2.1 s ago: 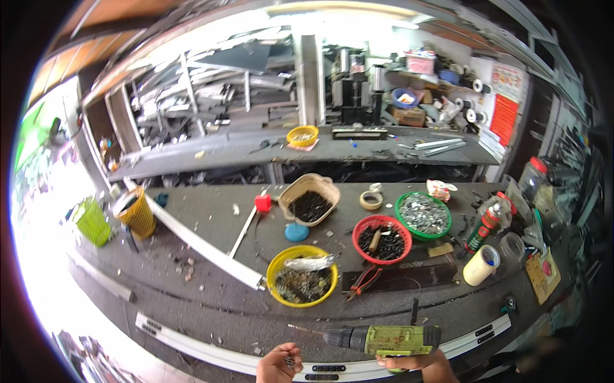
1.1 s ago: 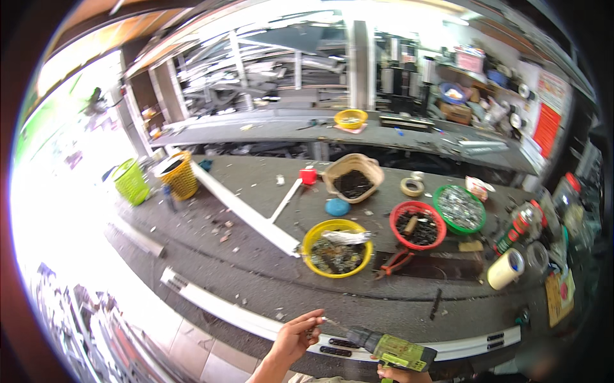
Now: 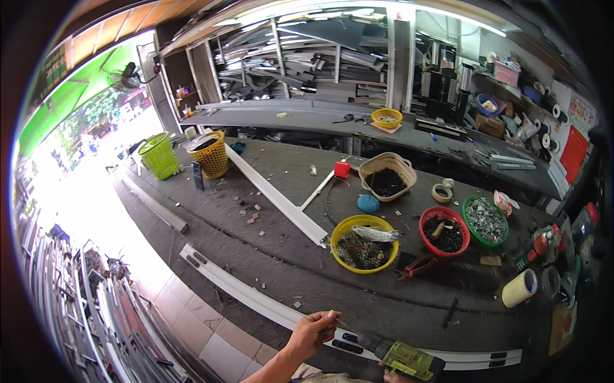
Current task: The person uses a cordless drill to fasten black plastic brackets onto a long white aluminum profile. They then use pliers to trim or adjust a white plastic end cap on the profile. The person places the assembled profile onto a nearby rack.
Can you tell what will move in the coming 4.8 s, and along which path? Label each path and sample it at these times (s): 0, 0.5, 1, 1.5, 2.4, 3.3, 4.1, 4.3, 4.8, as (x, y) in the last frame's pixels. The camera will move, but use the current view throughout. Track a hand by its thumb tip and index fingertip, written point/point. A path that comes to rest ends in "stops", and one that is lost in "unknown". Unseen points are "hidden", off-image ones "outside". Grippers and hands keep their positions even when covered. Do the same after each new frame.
green cordless drill: (405, 359) (430, 365) outside outside outside outside outside outside outside
left hand: (330, 311)/(338, 315) (337, 325)/(340, 326) (340, 352)/(343, 345) (348, 352)/(348, 346) (349, 354)/(350, 348) (350, 358)/(351, 352) (342, 361)/(346, 354) (342, 362)/(348, 353) (337, 359)/(352, 349)
right hand: (383, 378)/(383, 365) outside/(409, 371) outside outside outside outside/(413, 377) outside/(408, 377) stops

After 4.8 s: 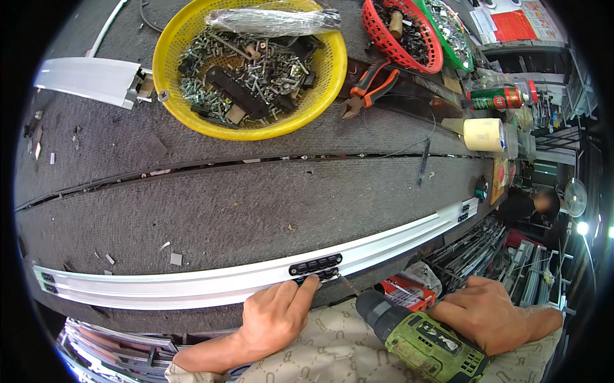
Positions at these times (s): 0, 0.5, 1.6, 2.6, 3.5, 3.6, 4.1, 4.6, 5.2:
green cordless drill: (424, 345) (439, 319) (356, 267) hidden (427, 303) (421, 300) (418, 315) (432, 349) (418, 355)
left hand: (298, 297)/(312, 277) (313, 286)/(315, 272) (241, 283)/(249, 253) (247, 283)/(261, 271) (298, 301)/(312, 269) (297, 303)/(311, 266) (311, 304)/(322, 264) (328, 310)/(336, 271) (329, 311)/(339, 274)
right hand: (446, 339)/(434, 318) (462, 312)/(444, 298) (395, 296)/(386, 283) (405, 301)/(398, 296) (425, 325)/(418, 309) (423, 324)/(416, 299) (443, 347)/(427, 302) (443, 343)/(441, 325) (431, 347)/(421, 327)

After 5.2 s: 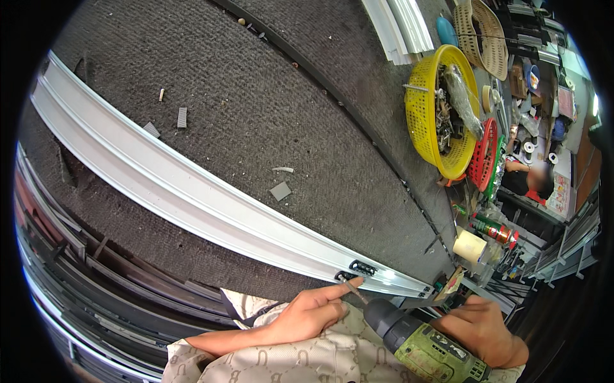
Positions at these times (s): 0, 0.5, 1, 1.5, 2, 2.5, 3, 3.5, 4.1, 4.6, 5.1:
green cordless drill: (426, 350) (418, 343) (341, 291) (247, 334) (170, 293) (217, 280) (161, 340) (57, 305) (131, 336) (103, 302) (90, 212)
left hand: (344, 309)/(357, 283) (332, 286)/(348, 264) (235, 281)/(253, 262) (64, 254)/(87, 261) unknown
right hand: (438, 344)/(435, 329) (445, 339)/(430, 329) (383, 299)/(379, 297) (236, 338)/(230, 351) (157, 309)/(146, 335) (163, 312)/(162, 273) (120, 342)/(127, 331) (58, 323)/(43, 286) (104, 340)/(91, 326) (65, 303)/(63, 290) (64, 251)/(78, 197)

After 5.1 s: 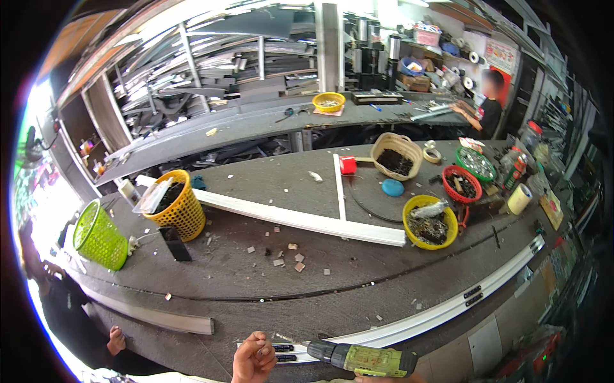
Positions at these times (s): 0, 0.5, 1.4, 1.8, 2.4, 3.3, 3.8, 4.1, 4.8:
green cordless drill: (369, 360) (398, 354) (383, 358) (379, 364) (352, 366) hidden hidden (371, 371) outside
left hand: (258, 342)/(259, 344) (242, 334)/(244, 333) (259, 332)/(274, 336) (262, 345)/(271, 338) (262, 347)/(268, 349) (266, 331)/(273, 337) (258, 332)/(269, 334) (270, 353)/(275, 342) (282, 363)/(280, 356)
right hand: (363, 382)/(359, 363) (381, 378)/(378, 358) (370, 378)/(368, 368) outside/(365, 382) (354, 381)/(345, 367) outside/(350, 363) outside/(339, 374) outside/(349, 382) outside

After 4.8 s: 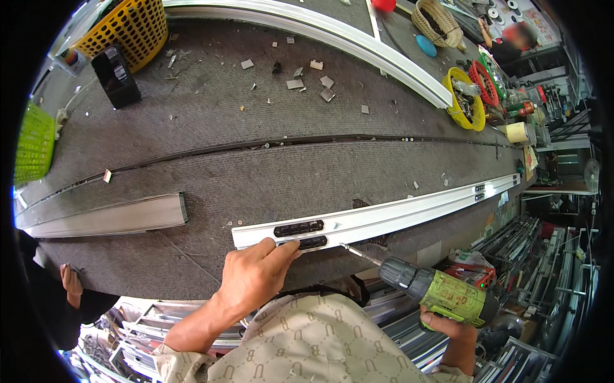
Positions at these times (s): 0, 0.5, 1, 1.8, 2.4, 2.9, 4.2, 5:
green cordless drill: (445, 293) (447, 290) (436, 296) (452, 274) (470, 246) (459, 240) (456, 282) (433, 279)
left hand: (295, 257)/(294, 246) (337, 234)/(329, 229) (336, 228)/(330, 227) (329, 268)/(337, 263) (343, 255)/(357, 242) (337, 259)/(346, 229) (339, 286)/(322, 241) (334, 284)/(322, 243)
right hand: (419, 318)/(424, 302) (423, 312)/(434, 292) (417, 318)/(422, 303) (441, 293)/(442, 283) (461, 267)/(457, 261) (457, 271)/(442, 247) (457, 275)/(458, 258) (442, 254)/(421, 238)

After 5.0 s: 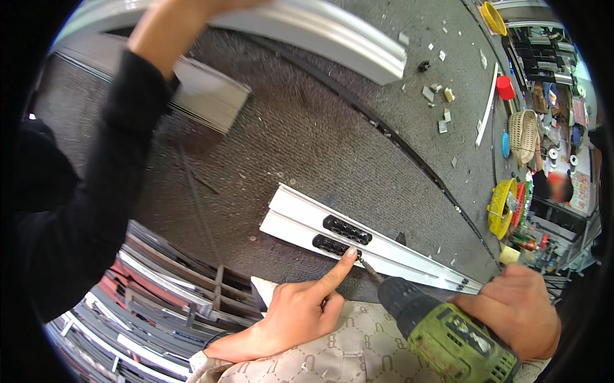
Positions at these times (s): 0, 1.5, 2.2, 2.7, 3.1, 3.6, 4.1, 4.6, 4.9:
green cordless drill: (451, 342) (441, 301) (411, 311) (420, 302) (425, 308) (450, 304) (461, 306) (445, 345) (438, 349)
left hand: (328, 296)/(349, 252) (314, 264)/(325, 247) (303, 255)/(314, 247) (307, 255)/(316, 248) (312, 263)/(320, 264) (321, 262)/(346, 236) (333, 273)/(354, 240) (346, 283)/(360, 247) (344, 281)/(360, 249)
right hand: (467, 324)/(462, 304) (413, 322)/(423, 306) (392, 330)/(400, 325) (402, 323)/(409, 313) (408, 322)/(411, 321) (440, 323)/(439, 310) (453, 332)/(451, 309) (454, 342)/(459, 321) (449, 350)/(463, 332)

